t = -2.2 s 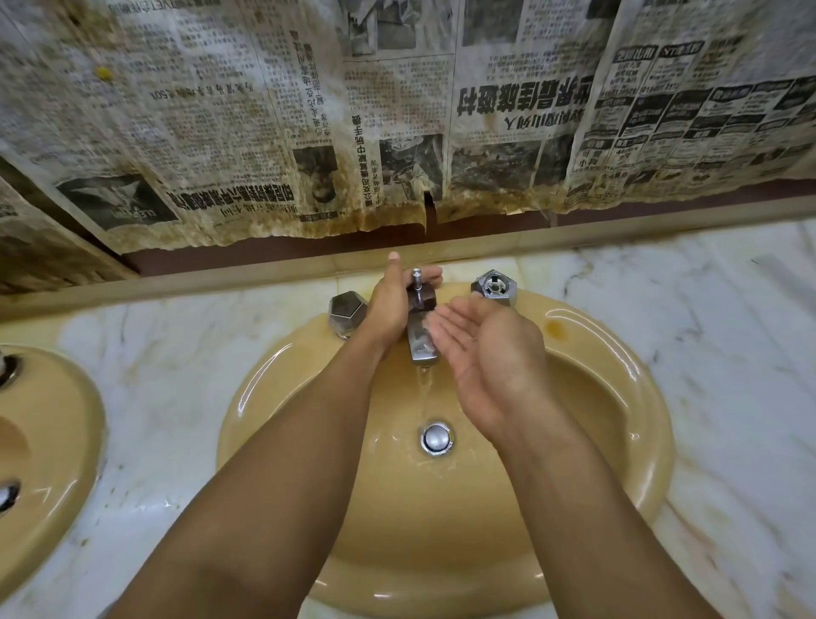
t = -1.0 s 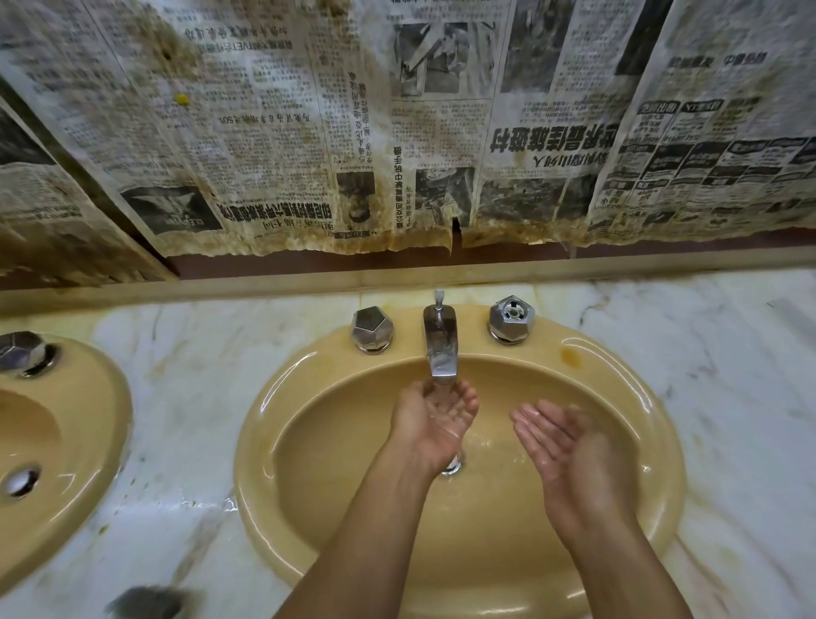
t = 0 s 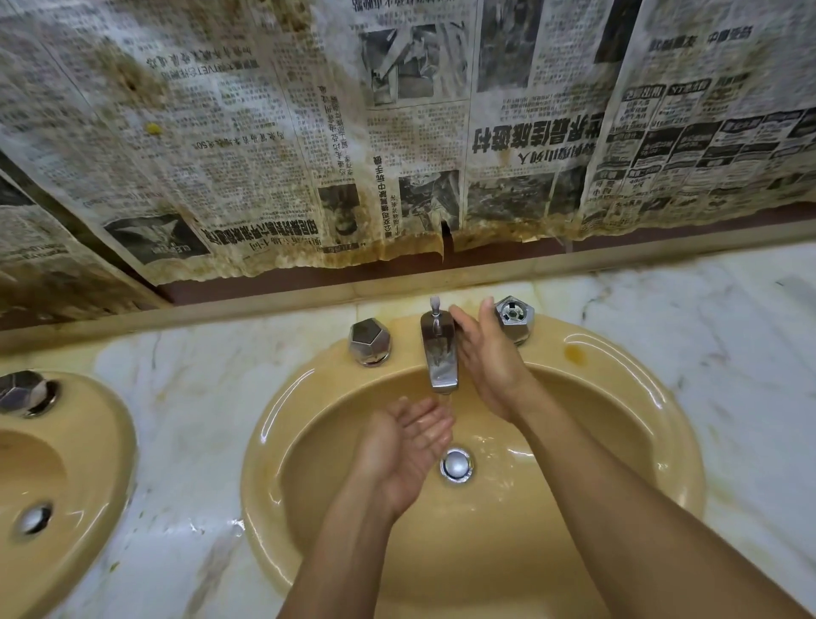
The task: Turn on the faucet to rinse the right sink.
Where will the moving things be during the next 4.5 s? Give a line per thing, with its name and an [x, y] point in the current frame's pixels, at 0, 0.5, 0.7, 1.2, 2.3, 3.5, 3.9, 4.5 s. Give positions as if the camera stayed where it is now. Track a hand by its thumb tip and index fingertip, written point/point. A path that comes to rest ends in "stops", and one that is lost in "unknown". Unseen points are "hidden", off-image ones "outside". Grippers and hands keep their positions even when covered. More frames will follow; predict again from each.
left hand: [411, 403]/[442, 407] [410, 397]/[414, 382] [400, 313]/[440, 318] [421, 392]/[448, 399] [421, 279]/[461, 307] [394, 339]/[379, 310] [403, 347]/[382, 317] [385, 329]/[377, 317]
right hand: [485, 298]/[451, 309] [523, 328]/[477, 328] [501, 302]/[459, 315] [489, 284]/[438, 303] [501, 383]/[467, 385] [433, 299]/[412, 315] [475, 400]/[438, 403] [453, 376]/[424, 378]

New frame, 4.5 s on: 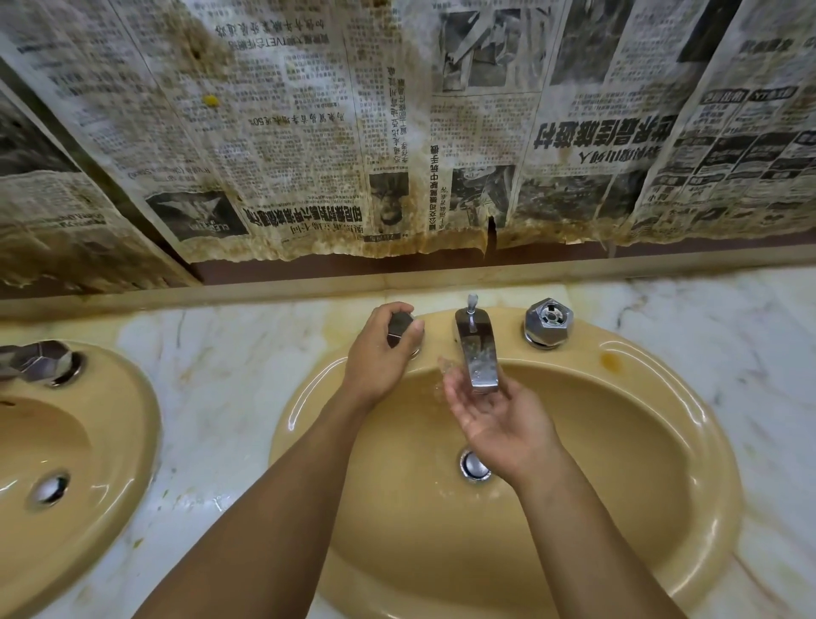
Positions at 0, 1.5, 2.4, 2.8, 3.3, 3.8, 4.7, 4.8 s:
left hand: [420, 323]/[412, 311] [408, 352]/[390, 320] [359, 395]/[357, 357] [343, 421]/[343, 370] [392, 403]/[386, 320] [382, 398]/[366, 336] [318, 476]/[292, 417] [326, 447]/[308, 389]
right hand: [489, 376]/[459, 377] [487, 389]/[455, 377] [474, 424]/[451, 414] [412, 374]/[390, 374] [490, 419]/[461, 406] [475, 412]/[453, 400] [421, 389]/[396, 390] [357, 384]/[335, 393]

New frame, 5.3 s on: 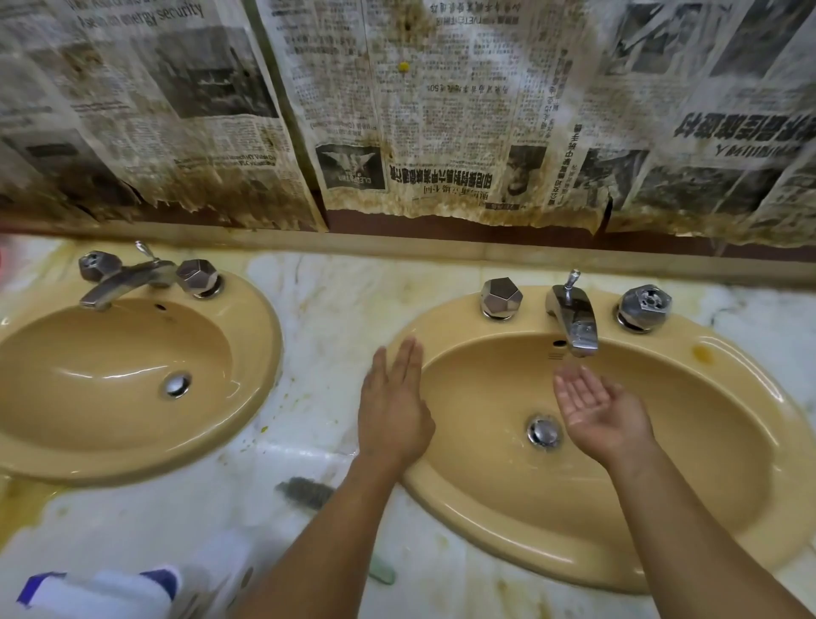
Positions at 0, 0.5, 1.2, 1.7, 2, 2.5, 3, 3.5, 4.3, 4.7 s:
left hand: [416, 401]/[414, 342] [432, 448]/[393, 390] [421, 436]/[372, 378] [474, 481]/[395, 445] [468, 467]/[382, 427] [455, 461]/[376, 417] [458, 493]/[425, 419] [499, 576]/[487, 493] [482, 562]/[463, 478] [482, 563]/[462, 480]
right hand: [595, 381]/[570, 369] [473, 364]/[449, 378] [573, 353]/[558, 347] [499, 426]/[484, 440] [597, 392]/[565, 399] [587, 353]/[592, 365] [532, 426]/[505, 437] [526, 464]/[505, 486] [587, 353]/[584, 358] [575, 375]/[549, 373]

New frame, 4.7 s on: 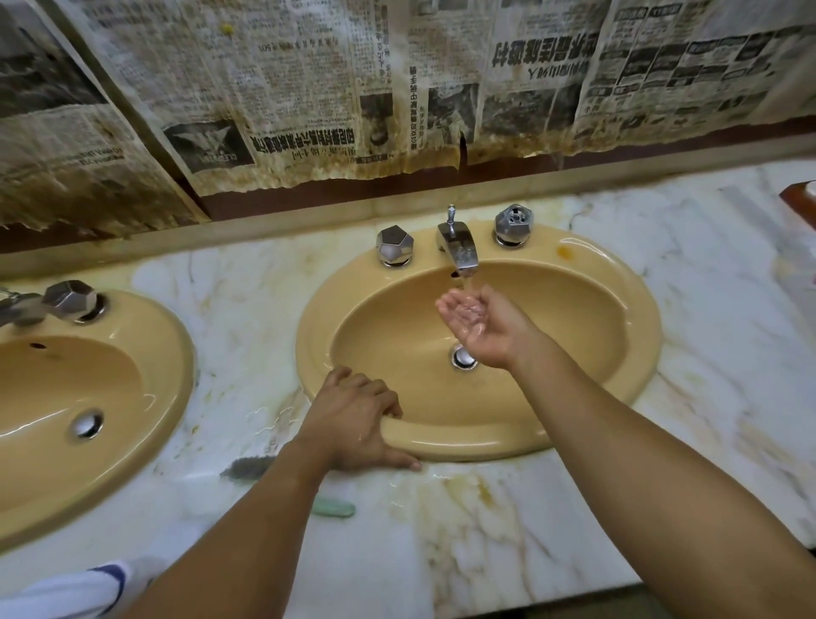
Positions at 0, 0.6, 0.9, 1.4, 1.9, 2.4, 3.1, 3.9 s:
left hand: [423, 467]/[396, 412] [453, 466]/[424, 422] [481, 462]/[433, 432] [448, 318]/[463, 309] [468, 278]/[482, 272] [427, 312]/[450, 340] [355, 345]/[378, 360] [362, 344]/[386, 360]
right hand: [466, 292]/[445, 297] [488, 357]/[473, 392] [491, 365]/[470, 393] [625, 404]/[616, 389] [642, 442]/[636, 425] [449, 415]/[502, 407] [504, 421]/[562, 419] [552, 405]/[620, 391]

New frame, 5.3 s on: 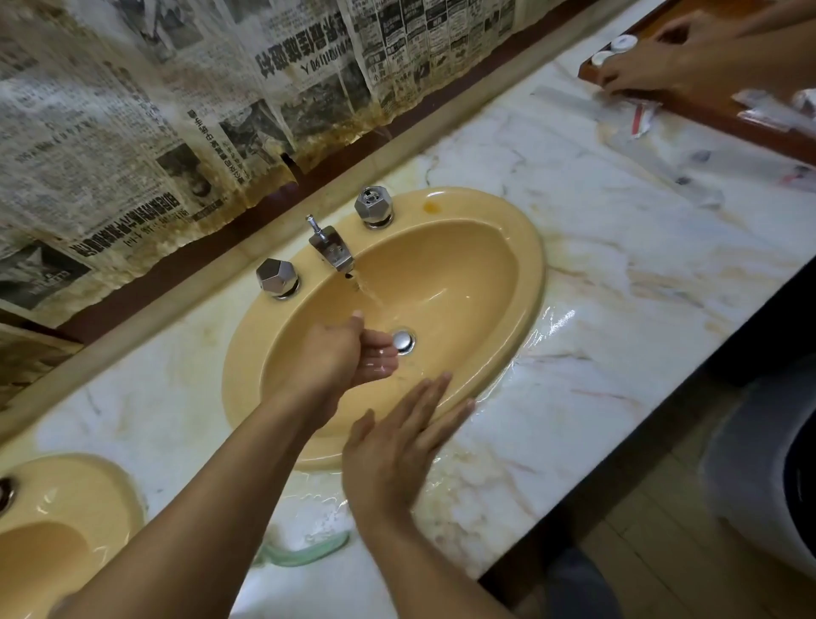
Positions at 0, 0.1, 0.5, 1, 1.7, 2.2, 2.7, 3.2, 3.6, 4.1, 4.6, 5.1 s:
left hand: [358, 313]/[390, 347] [334, 328]/[363, 358] [285, 384]/[304, 408] [308, 360]/[333, 372] [356, 273]/[368, 266] [406, 271]/[431, 272] [344, 292]/[363, 280] [346, 275]/[363, 263] [346, 272]/[360, 260] [350, 284]/[360, 265] [410, 239]/[433, 233] [354, 294]/[361, 279]
right hand: [376, 416]/[433, 389] [367, 425]/[416, 395] [497, 328]/[540, 293] [492, 334]/[534, 300] [503, 312]/[539, 272] [514, 278]/[539, 227] [521, 268]/[536, 218] [523, 258]/[533, 210] [498, 315]/[531, 266] [504, 242]/[518, 189] [487, 239]/[487, 177] [495, 236]/[483, 190]

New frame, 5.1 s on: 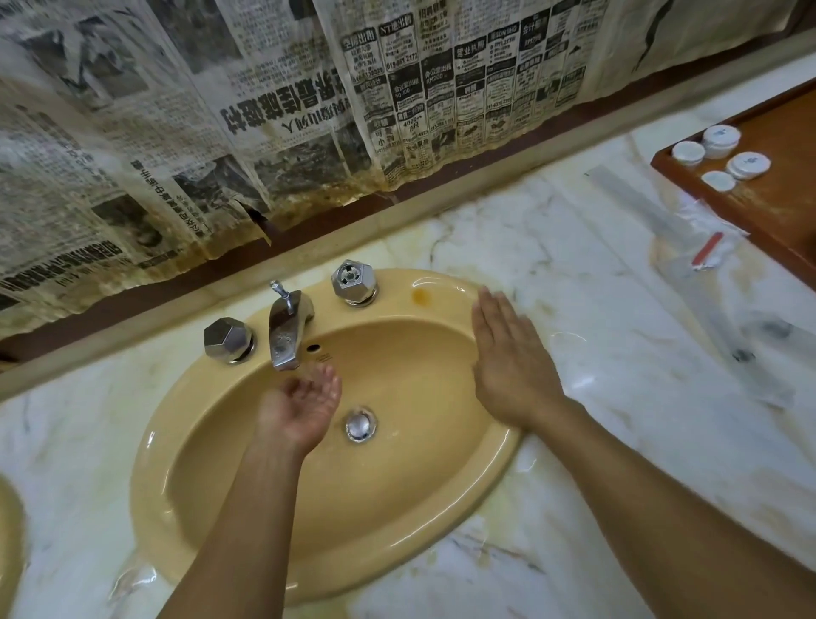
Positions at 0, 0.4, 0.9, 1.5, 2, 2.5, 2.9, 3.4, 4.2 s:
left hand: [306, 379]/[319, 363] [308, 367]/[318, 352] [357, 337]/[385, 328] [327, 376]/[339, 359] [379, 317]/[407, 310] [277, 453]/[296, 443] [281, 540]/[298, 523] outside outside
right hand: [483, 356]/[483, 297] [465, 341]/[487, 286] [405, 309]/[438, 259] [464, 333]/[487, 287] [455, 342]/[466, 284] [450, 344]/[470, 277] [447, 479]/[500, 432] outside/[201, 586] outside

